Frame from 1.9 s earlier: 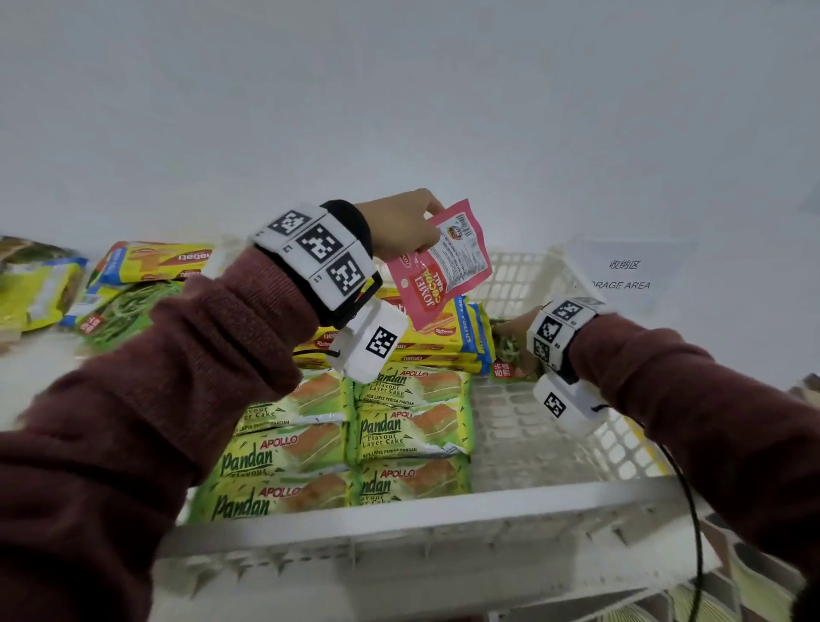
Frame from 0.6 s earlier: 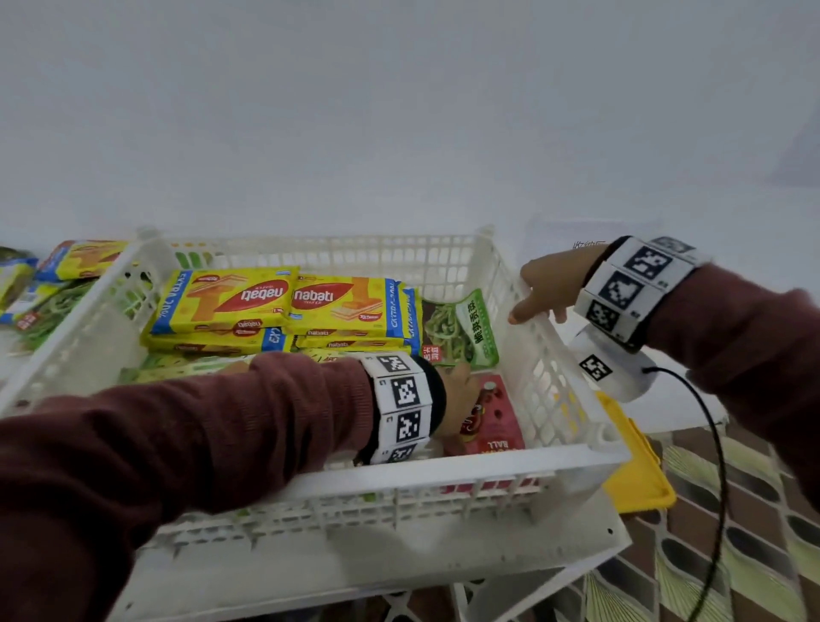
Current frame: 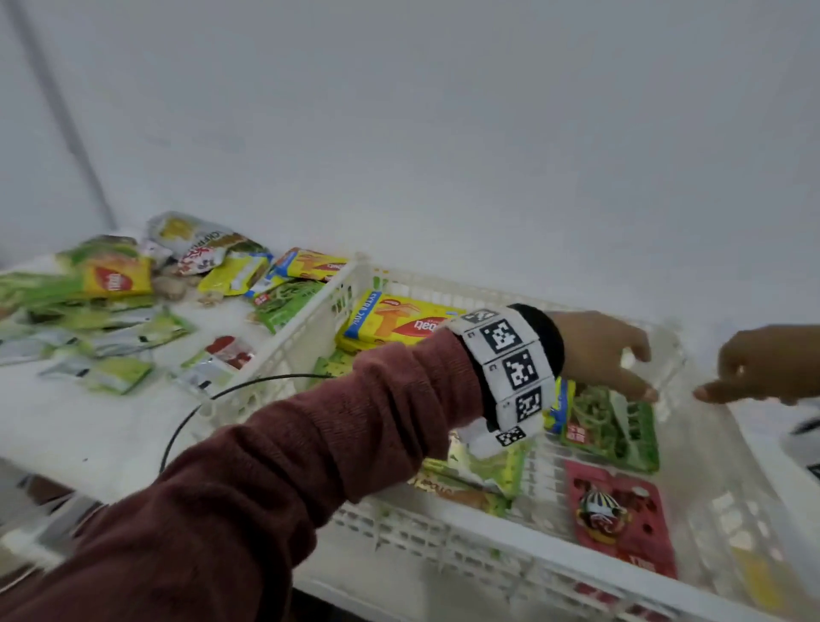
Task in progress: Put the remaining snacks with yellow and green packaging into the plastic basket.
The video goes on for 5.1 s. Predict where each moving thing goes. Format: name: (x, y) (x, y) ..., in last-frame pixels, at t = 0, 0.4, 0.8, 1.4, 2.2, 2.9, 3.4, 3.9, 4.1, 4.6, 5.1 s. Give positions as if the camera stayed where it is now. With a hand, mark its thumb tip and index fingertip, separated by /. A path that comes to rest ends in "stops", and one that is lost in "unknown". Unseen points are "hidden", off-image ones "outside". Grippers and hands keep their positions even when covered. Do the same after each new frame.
red and pink 520 candy packet: (227, 353) (227, 353) (227, 353) (201, 346) (73, 342) (79, 352) (92, 348) (76, 352) (74, 352) (92, 336) (138, 308)
green and white seaweed packet: hidden hidden hidden hidden (149, 373) (149, 373) (149, 373) (138, 369) (138, 368) (160, 347) (182, 325)
left hand: (658, 381)/(645, 343) (372, 215)/(380, 193) (110, 293)/(131, 262) (111, 398)/(142, 356) outside/(17, 323) (21, 358)/(66, 311) (34, 353)/(78, 318) (41, 332)/(81, 321) (43, 329)/(71, 319) (46, 314)/(64, 307) (53, 288)/(76, 274)
right hand: (677, 395)/(748, 396) (380, 279)/(393, 241) (123, 285)/(155, 249) (197, 390)/(230, 341) (89, 354)/(99, 303) (89, 348)/(119, 301) (108, 347)/(133, 303) (103, 346)/(123, 302) (100, 350)/(118, 299) (135, 316)/(133, 283) (178, 289)/(183, 261)

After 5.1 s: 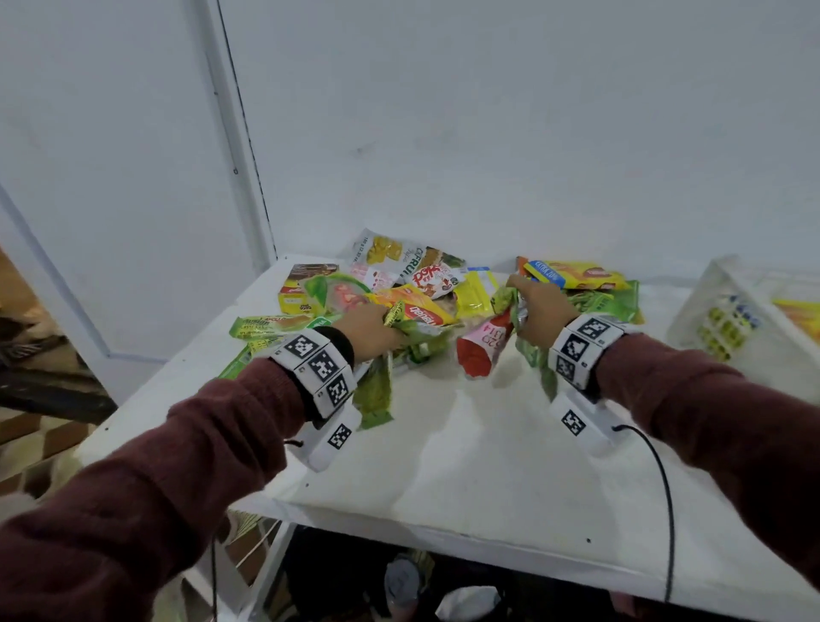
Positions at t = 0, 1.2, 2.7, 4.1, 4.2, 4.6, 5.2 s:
red and pink 520 candy packet: (483, 346) outside outside stops
green and white seaweed packet: (538, 359) outside outside stops
left hand: (401, 334)/(390, 314) outside outside outside outside outside outside
right hand: (521, 318)/(503, 286) outside outside outside outside outside outside

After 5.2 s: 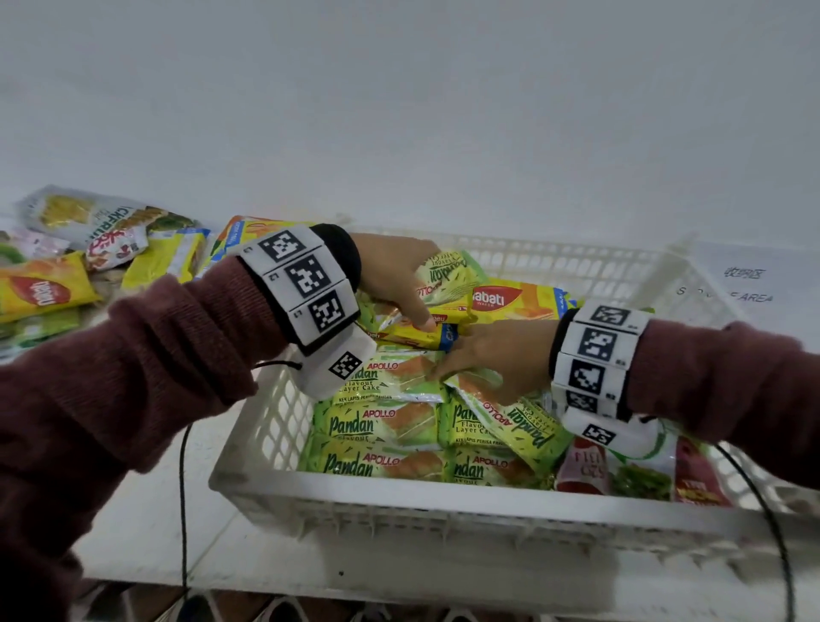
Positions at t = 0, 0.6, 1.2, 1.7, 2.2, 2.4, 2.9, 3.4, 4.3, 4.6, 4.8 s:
green Pandan cake packet: (512, 418) (501, 364) (484, 366) (482, 363) (491, 364) stops
green Pandan cake packet: (442, 277) (421, 298) (418, 390) (406, 429) (369, 419) (355, 412) stops
green Pandan cake packet: hidden hidden hidden hidden (568, 445) (588, 387) (513, 469) stops
green Pandan cake packet: hidden hidden hidden hidden hidden hidden hidden hidden (590, 343) (519, 308) (470, 299)
left hand: (439, 324)/(442, 264) (423, 291)/(438, 203) (412, 346)/(427, 316) (408, 430)/(434, 405) (395, 413)/(401, 378) (443, 392)/(432, 358) (455, 350)/(478, 334) (511, 349)/(512, 337) (562, 362)/(573, 320) (488, 303)/(477, 290) (428, 287)/(433, 263)
right hand: (482, 391)/(421, 378) (510, 355)/(528, 324) (515, 387)/(481, 371) (528, 382)/(486, 375) (576, 425)/(551, 424) (579, 392)/(575, 388) (510, 459)/(482, 463) (571, 382)/(534, 392) (605, 359)/(586, 341) (563, 329)/(576, 328) (507, 311)/(549, 298)

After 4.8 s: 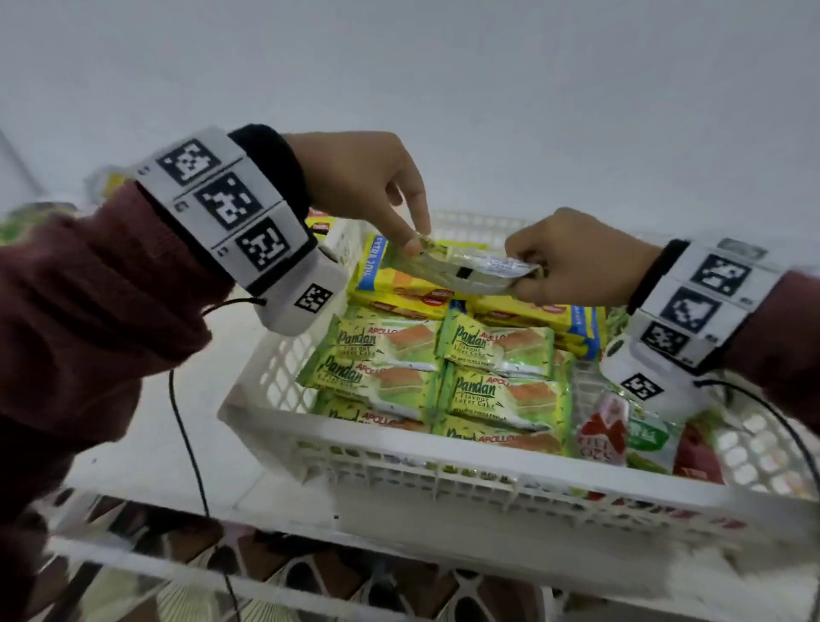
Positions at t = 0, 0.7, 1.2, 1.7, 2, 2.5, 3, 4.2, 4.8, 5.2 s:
green Pandan cake packet: (464, 268) (356, 411) hidden hidden hidden (360, 413) stops
green Pandan cake packet: hidden hidden hidden (685, 401) (686, 396) (640, 359) (487, 393) (499, 400) stops
green Pandan cake packet: hidden hidden hidden hidden (720, 372) (720, 372) (680, 361) (493, 347) hidden hidden
left hand: (424, 255)/(432, 233) (356, 236)/(367, 220) (552, 421)/(534, 411) (534, 438)/(548, 422) (683, 395)/(683, 355) (648, 328)/(649, 341) (520, 383)/(522, 375) (460, 236)/(456, 223) (619, 390)/(623, 356) (623, 423)/(628, 371)
right hand: (505, 285)/(543, 270) (383, 419)/(347, 417) (644, 341)/(603, 331) (651, 376)/(628, 354) (682, 306)/(659, 280) (707, 328)/(692, 305) (660, 345)/(639, 321) (566, 315)/(522, 331) (724, 304)/(680, 270) (744, 351)/(771, 311)

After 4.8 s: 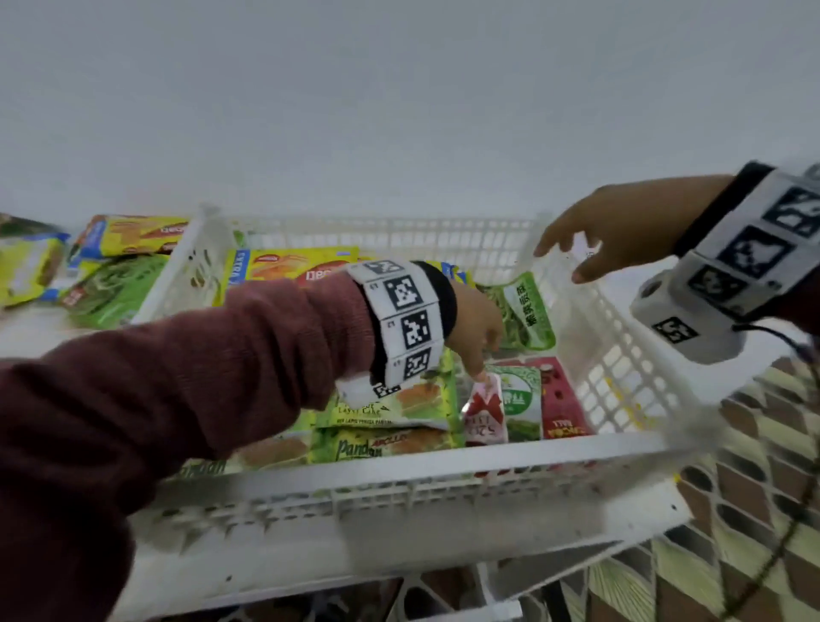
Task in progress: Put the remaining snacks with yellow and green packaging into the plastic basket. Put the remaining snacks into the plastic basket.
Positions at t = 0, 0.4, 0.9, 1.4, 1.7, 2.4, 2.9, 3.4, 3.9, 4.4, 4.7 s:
red and pink 520 candy packet: (483, 409) (481, 415) (480, 426) (480, 417) (479, 412) (479, 412) (479, 412) (479, 412) (479, 412) hidden hidden
green and white seaweed packet: (519, 400) (519, 400) (511, 417) (506, 407) (502, 401) (495, 388) (495, 388) hidden hidden hidden hidden
left hand: (494, 369)/(496, 336) (504, 397)/(504, 347) (520, 412)/(517, 348) (538, 419)/(548, 363) (558, 416)/(560, 358) (346, 292)/(341, 243) (295, 307)/(316, 266) (291, 342)/(320, 269) (301, 305)/(317, 230) outside outside
right hand: (561, 278)/(526, 251) (584, 313)/(599, 276) (588, 306)/(594, 261) (590, 306)/(594, 263) (589, 305)/(593, 260) (477, 276)/(441, 234) (466, 322)/(412, 273) (423, 303)/(454, 268) (445, 283)/(474, 250) (104, 183)/(129, 149) outside

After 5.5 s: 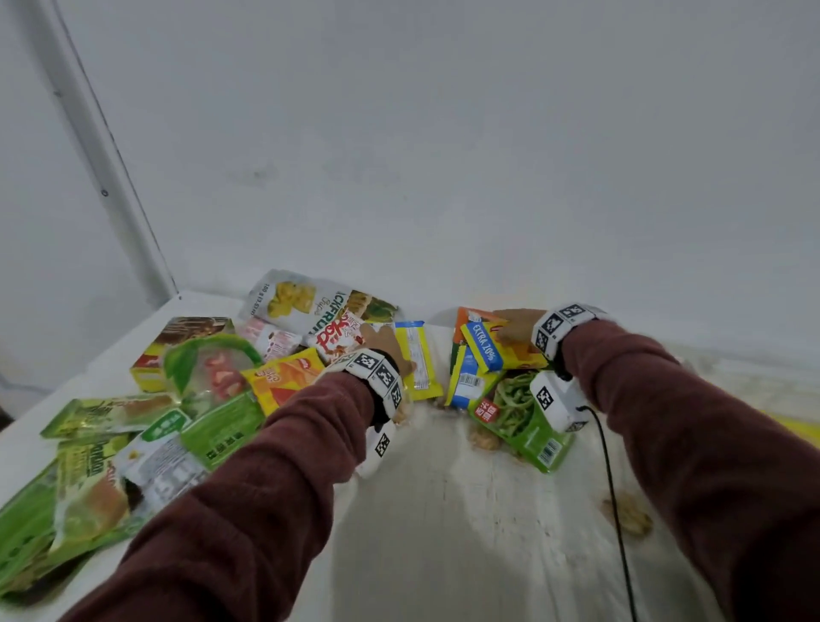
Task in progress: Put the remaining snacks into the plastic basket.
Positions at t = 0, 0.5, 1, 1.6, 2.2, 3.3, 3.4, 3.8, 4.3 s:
yellow wafer packet with barcode: (413, 360) (414, 375) (423, 371) (381, 326) (320, 392) outside outside outside outside
yellow-orange Nabati packet: (287, 380) (287, 380) (287, 380) hidden hidden outside outside outside outside
pair of yellow Nabati wafer packets: (497, 346) (500, 386) (498, 409) (510, 389) (491, 378) outside outside outside outside
green vegetable snack pouch: (525, 418) (543, 462) (562, 485) (554, 492) (554, 492) (554, 492) (554, 492) hidden hidden
left hand: (414, 365)/(379, 330) (422, 385)/(391, 329) (427, 380)/(390, 321) (386, 326)/(375, 326) (317, 379)/(279, 366) outside outside outside outside
right hand: (492, 333)/(493, 313) (484, 384)/(498, 359) (482, 409)/(490, 397) (486, 399)/(484, 370) (464, 391)/(464, 354) outside outside outside outside

